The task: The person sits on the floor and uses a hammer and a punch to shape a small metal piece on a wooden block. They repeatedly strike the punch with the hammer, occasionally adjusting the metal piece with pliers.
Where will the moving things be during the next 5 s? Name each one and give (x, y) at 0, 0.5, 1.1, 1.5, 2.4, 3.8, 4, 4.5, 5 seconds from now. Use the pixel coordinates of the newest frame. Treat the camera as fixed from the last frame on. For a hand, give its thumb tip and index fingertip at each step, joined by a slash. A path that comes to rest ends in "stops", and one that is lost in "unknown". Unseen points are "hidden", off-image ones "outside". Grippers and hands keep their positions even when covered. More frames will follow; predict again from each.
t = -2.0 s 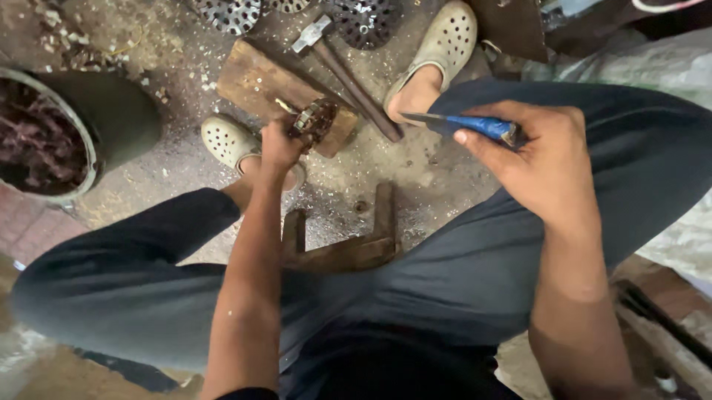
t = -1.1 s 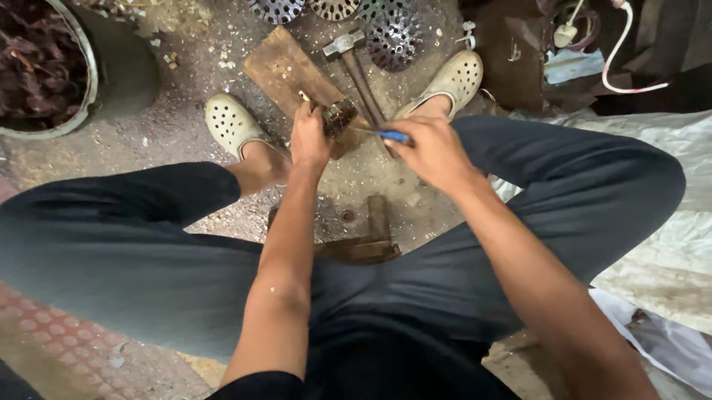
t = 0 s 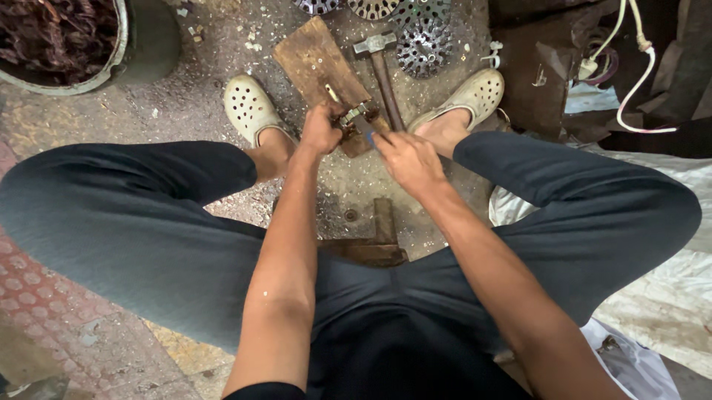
wooden-handled sledge hammer: (384, 80) (384, 80) (384, 80) (384, 80) (375, 72) (447, 123) (429, 112) (452, 109) (443, 126)
blue-handled chisel punch: (368, 133) (372, 132) hidden hidden (350, 104) (360, 106) (362, 107) (365, 99) (356, 109)
copper-wound motor stator with shaft: (353, 117) (353, 117) (346, 115) (345, 110) (352, 97) stops
left hand: (337, 128)/(341, 110) (338, 128)/(343, 109) (362, 134)/(357, 110) (353, 124)/(356, 107) (343, 116)/(358, 79) (359, 113)/(359, 101) (360, 113)/(363, 92) (359, 115)/(361, 96) (357, 122)/(359, 101)
right hand: (384, 154)/(376, 136) (395, 155)/(379, 132) (364, 114)/(353, 101) (377, 124)/(364, 96) (389, 107)/(398, 105) (480, 168)/(485, 157) (465, 159)/(469, 159) (485, 168)/(485, 176) (471, 179)/(468, 173)

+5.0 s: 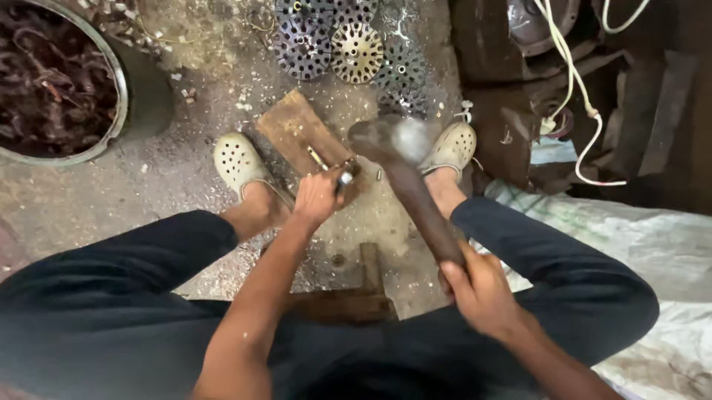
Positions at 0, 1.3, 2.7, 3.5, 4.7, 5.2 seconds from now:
wooden-handled sledge hammer: (421, 206) (449, 221) (418, 200) (439, 192) (413, 194) (446, 206)
blue-handled chisel punch: (343, 180) (328, 151) (350, 176) (336, 159) (345, 170) (342, 158)
left hand: (344, 192)/(346, 172) (344, 153)/(331, 150) (344, 187)/(345, 182) (346, 165)/(340, 157) (349, 181)/(351, 169) (356, 154)/(346, 154)
right hand: (446, 264)/(445, 253) (458, 271)/(445, 278) (429, 240)/(439, 234) (458, 254)/(457, 263) (430, 250)/(440, 243) (453, 256)/(448, 262)

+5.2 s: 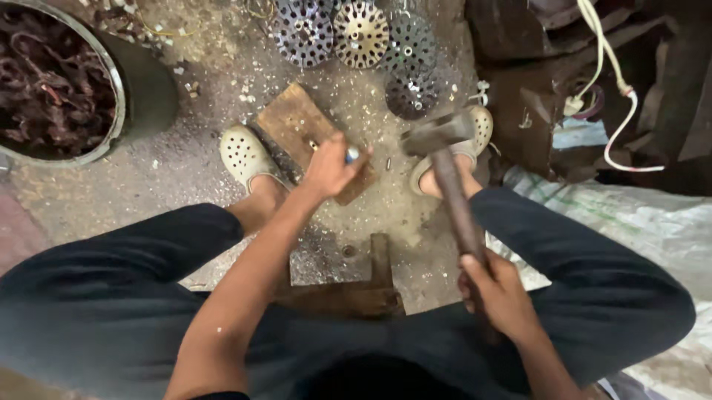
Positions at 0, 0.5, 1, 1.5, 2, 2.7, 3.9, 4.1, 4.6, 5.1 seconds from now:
wooden-handled sledge hammer: (458, 209) (506, 224) (501, 219) (491, 221) (494, 213) (473, 214) (471, 226) (465, 223) (454, 219) (399, 214)
blue-handled chisel punch: (350, 157) (351, 150) (337, 155) (343, 158) (300, 135) (312, 153) (328, 174) (326, 174) (334, 171) (344, 177)
left hand: (364, 153)/(355, 153) (350, 157)/(343, 146) (335, 169)/(326, 161) (337, 168)/(333, 163) (314, 125)/(306, 139) (304, 146)/(298, 137) (337, 176)/(331, 167) (342, 170)/(335, 173) (349, 168)/(340, 170) (354, 183)/(352, 173)
right hand: (466, 260)/(461, 265) (503, 260)/(484, 270) (502, 251)/(483, 265) (496, 249)/(479, 265) (502, 241)/(484, 258) (484, 242)/(471, 262) (476, 249)/(469, 266) (471, 250)/(467, 267) (460, 249)/(460, 262) (427, 267)/(437, 262)

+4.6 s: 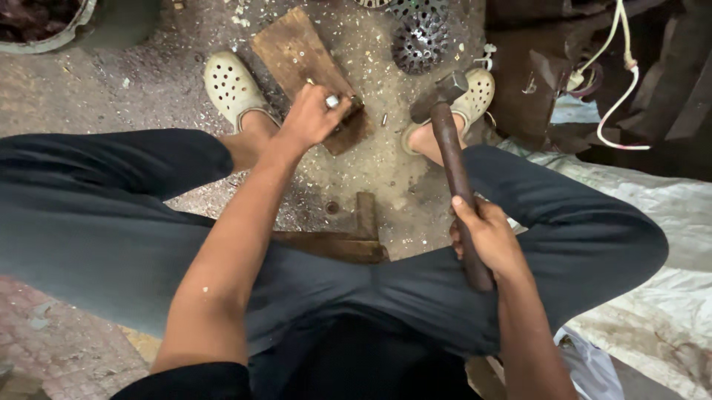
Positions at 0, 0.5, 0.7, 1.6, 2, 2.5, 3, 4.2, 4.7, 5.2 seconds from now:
wooden-handled sledge hammer: (454, 169) (398, 154) (392, 157) (388, 164) (418, 161) (398, 168) (398, 179) (414, 162) (446, 161) (441, 176)
blue-handled chisel punch: (332, 103) (341, 113) (341, 114) (344, 117) (345, 118) (348, 112) hidden (345, 132) (329, 107) (318, 88)
left hand: (349, 102)/(337, 104) (351, 121)/(349, 111) (352, 127)/(349, 112) (357, 140)/(350, 127) (354, 132)/(355, 119) (351, 128)/(348, 119) (356, 134)/(359, 115) (358, 119)/(349, 120) (347, 107)/(339, 114) (338, 81)/(326, 100)
right hand: (455, 199)/(451, 214) (419, 212)/(429, 210) (418, 212)/(431, 210) (418, 222)/(434, 209) (430, 223)/(447, 208) (422, 226)/(440, 214) (413, 228)/(433, 214) (430, 209)/(448, 203) (447, 223)/(449, 228) (443, 235)/(443, 238)

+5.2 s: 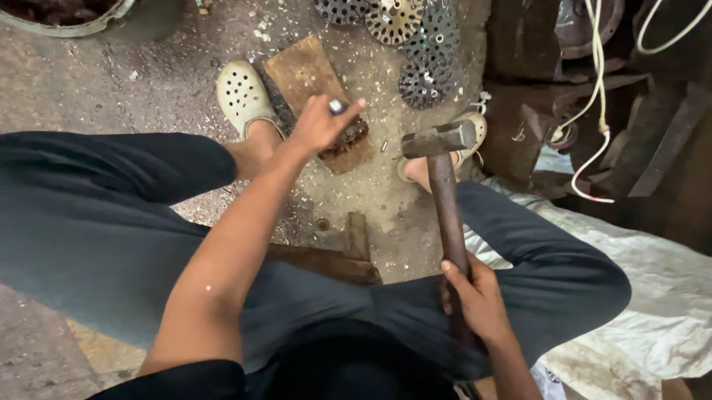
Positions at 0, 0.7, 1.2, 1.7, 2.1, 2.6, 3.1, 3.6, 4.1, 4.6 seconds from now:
wooden-handled sledge hammer: (447, 209) (451, 214) (456, 212) (452, 208) (450, 206) (448, 204) (404, 184) (395, 180) (421, 165) (427, 188)
blue-handled chisel punch: (336, 109) (367, 117) (342, 126) (338, 108) (344, 109) (346, 121) (349, 139) (349, 132) stops
left hand: (358, 107)/(340, 121) (360, 123)/(355, 110) (351, 136)/(331, 121) (357, 116)/(332, 116) (355, 119)/(348, 110) (357, 129)/(353, 122) (355, 142)/(345, 132) (357, 153)/(345, 143) (346, 143)/(341, 130) (367, 115)/(355, 123)
right hand: (445, 264)/(443, 267) (445, 263)/(440, 271) (451, 256)/(444, 263) (449, 251)/(444, 257) (448, 248)/(442, 256) (445, 245)/(442, 254) (420, 231)/(437, 223) (422, 227)/(444, 207) (428, 226)/(432, 231) (427, 231)/(429, 239)

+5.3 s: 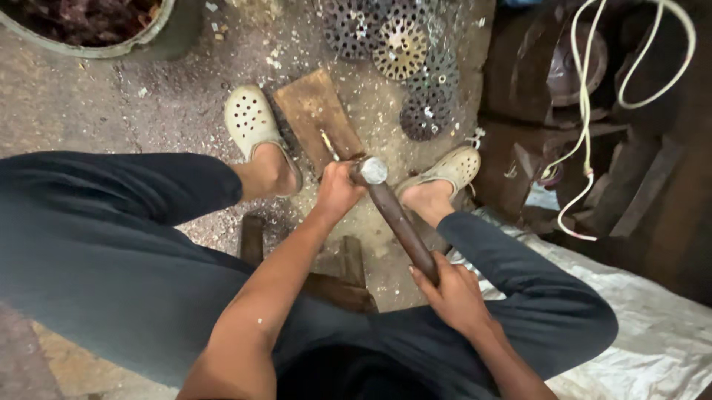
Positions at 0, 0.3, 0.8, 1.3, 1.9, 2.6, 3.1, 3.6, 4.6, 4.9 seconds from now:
wooden-handled sledge hammer: (397, 220) (436, 232) (398, 225) (421, 222) (400, 226) (396, 225) (412, 215) (410, 214) (487, 234) (472, 262)
blue-handled chisel punch: (355, 173) (357, 176) (356, 179) (355, 181) hidden hidden (355, 185) (353, 175) (350, 152) (339, 149)
left hand: (365, 182)/(363, 167) (363, 176)/(360, 173) (367, 182)/(366, 169) (365, 182)/(364, 178) (365, 186)/(362, 170) (366, 177)/(362, 175) (365, 178)/(359, 176) (364, 175)/(357, 165) (363, 161)/(347, 157) (332, 159)/(352, 136)
right hand: (415, 271)/(429, 267) (422, 275)/(435, 266) (419, 281)/(435, 268) (425, 278)/(441, 259) (422, 277)/(436, 264) (427, 269)/(443, 255) (432, 275)/(447, 261) (424, 271)/(437, 268) (466, 289)/(461, 290) (456, 296)/(451, 301)

